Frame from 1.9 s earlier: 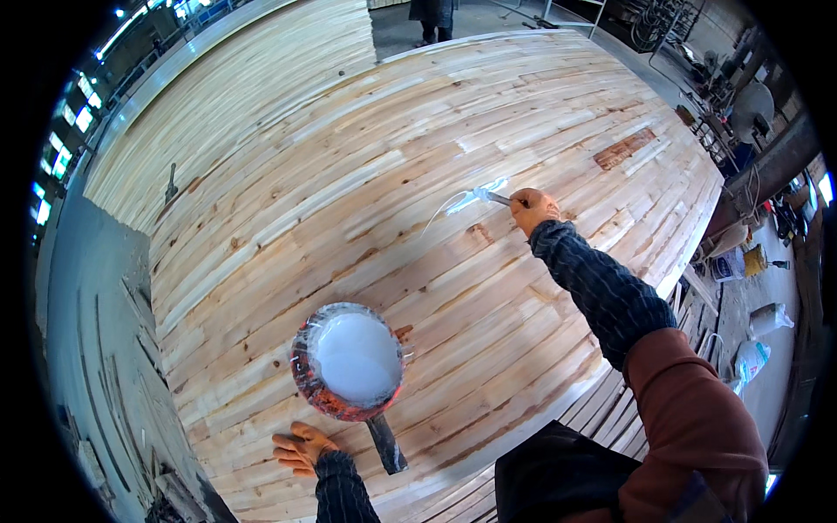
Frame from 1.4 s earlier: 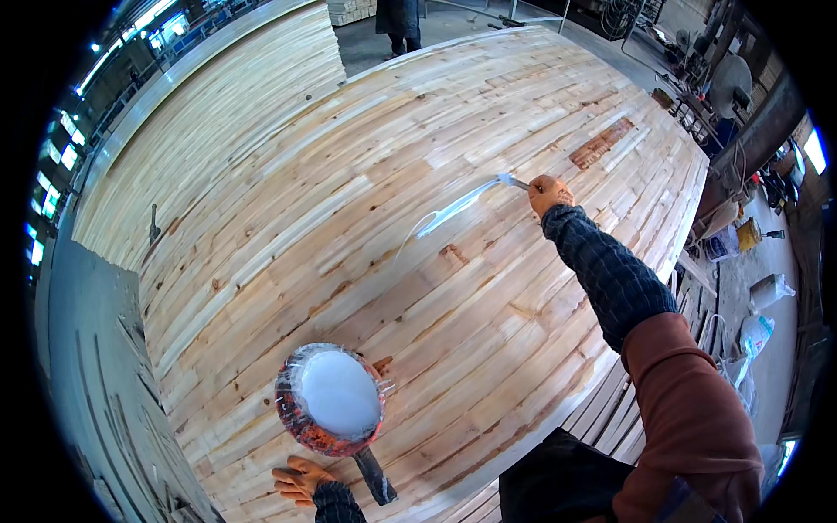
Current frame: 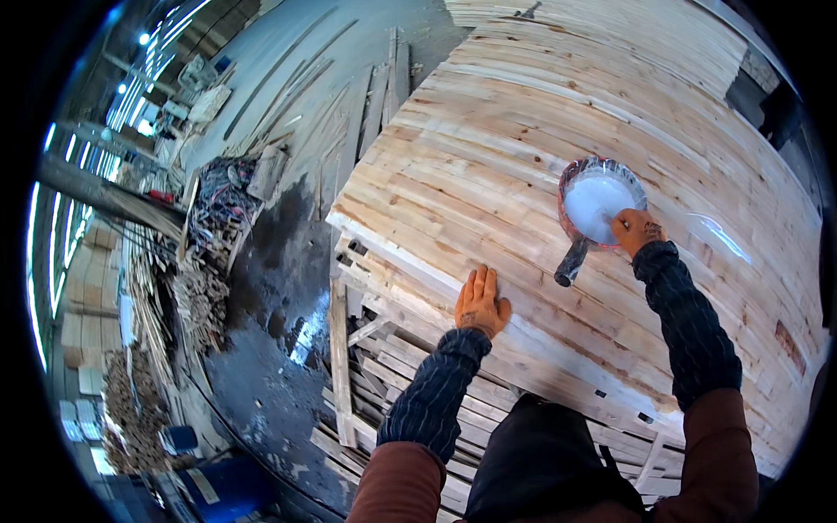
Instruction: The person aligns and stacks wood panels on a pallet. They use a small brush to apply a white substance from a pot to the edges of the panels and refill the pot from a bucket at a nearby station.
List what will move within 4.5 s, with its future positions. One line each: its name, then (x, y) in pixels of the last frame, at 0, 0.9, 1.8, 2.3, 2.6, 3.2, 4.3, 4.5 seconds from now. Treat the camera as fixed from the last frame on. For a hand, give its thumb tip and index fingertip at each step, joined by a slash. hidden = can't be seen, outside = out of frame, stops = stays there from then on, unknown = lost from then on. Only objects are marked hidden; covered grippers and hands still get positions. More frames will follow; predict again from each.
red glue pot with black handle: (602, 203) (610, 200) (413, 172) (392, 153) (384, 157) (372, 106) (460, 35) outside
small flat glue applicator: (611, 218) hidden (447, 201) stops
left hand: (505, 298)/(492, 271) outside (269, 367)/(272, 363) (251, 265)/(254, 269) (237, 211)/(241, 214) (301, 121)/(305, 126) (403, 22)/(407, 26) (404, 27)/(406, 33)
right hand: (618, 223)/(620, 220) (573, 201)/(572, 195) (401, 210)/(405, 215) (381, 180)/(381, 186) (375, 192)/(372, 198) (371, 126)/(361, 129) (447, 60)/(451, 56) (457, 20)/(461, 23)

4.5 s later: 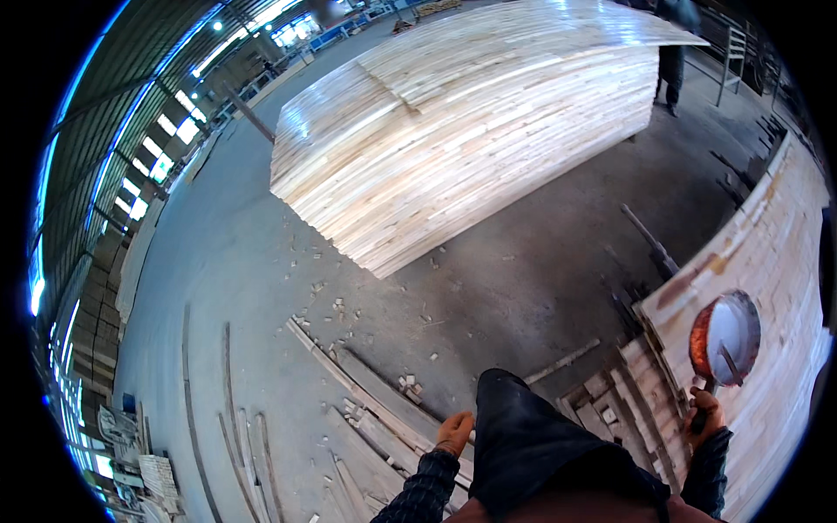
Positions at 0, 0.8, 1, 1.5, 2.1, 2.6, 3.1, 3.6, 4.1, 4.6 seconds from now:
red glue pot with black handle: (726, 339) (320, 117) (330, 115) (319, 117) stops
narrow laminated wood panel: (526, 56) (526, 56) (526, 56) (520, 55) (523, 75) (528, 64) (537, 70) (550, 82) (543, 69) (568, 65)
left hand: (471, 416)/(471, 415) (381, 352)/(389, 352) (393, 327)/(400, 328) (393, 145)/(405, 148) (408, 93)/(424, 97) (405, 95)/(418, 98) (405, 92)/(413, 99) (459, 130)/(463, 143) (441, 107)/(446, 113) (454, 93)/(465, 98)
right hand: (701, 394)/(697, 390) (315, 134)/(318, 139) (332, 120)/(329, 133) (428, 107)/(426, 115) (460, 131)/(455, 135) (443, 116)/(439, 122) (473, 121)/(475, 126) (472, 106)/(477, 117) (490, 132)/(501, 139) (528, 178)/(535, 183)

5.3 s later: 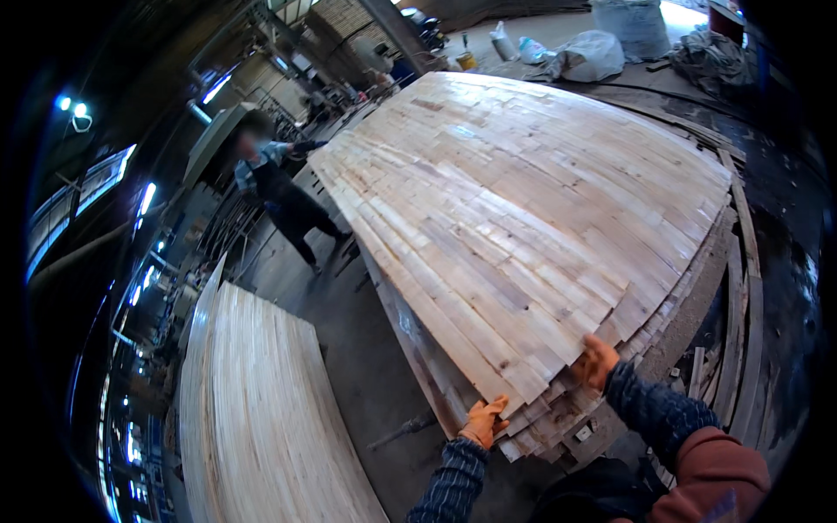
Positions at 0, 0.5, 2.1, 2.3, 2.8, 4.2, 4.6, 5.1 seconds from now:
narrow laminated wood panel: (438, 248) (460, 243) (216, 354) stops
wide laminated wood panel with amber streaks: (199, 346) (199, 346) (191, 447) (189, 438) (189, 428) (187, 461) (189, 471) (182, 470)
left hand: (501, 397)/(502, 396) (490, 436)/(491, 432) outside (222, 518)/outside (224, 517)/outside (197, 521)/(203, 512) (204, 513)/(209, 511) (225, 522)/(228, 522)
right hand: (583, 341)/(572, 344) (558, 385)/(558, 395) (257, 495)/(265, 496) (246, 485)/(254, 486) (244, 470)/(255, 464) (236, 516)/(241, 513) outside outside

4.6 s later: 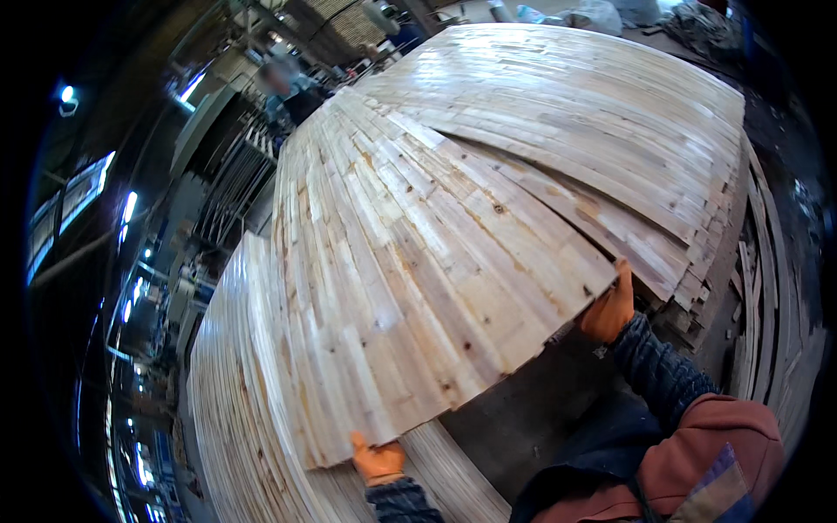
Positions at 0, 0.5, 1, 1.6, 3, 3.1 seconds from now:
red glue pot with black handle: (707, 515) (707, 515) (707, 515) (707, 515) outside outside
wide laminated wood panel with amber streaks: (399, 242) (352, 275) (226, 346) (205, 392) stops
left hand: (350, 434)/(363, 421) (421, 414)/(434, 406) (387, 456)/(414, 443) outside outside outside
right hand: (621, 256)/(579, 255) (545, 377)/(535, 354) (443, 433)/(458, 407) (309, 496)/(302, 477) outside outside

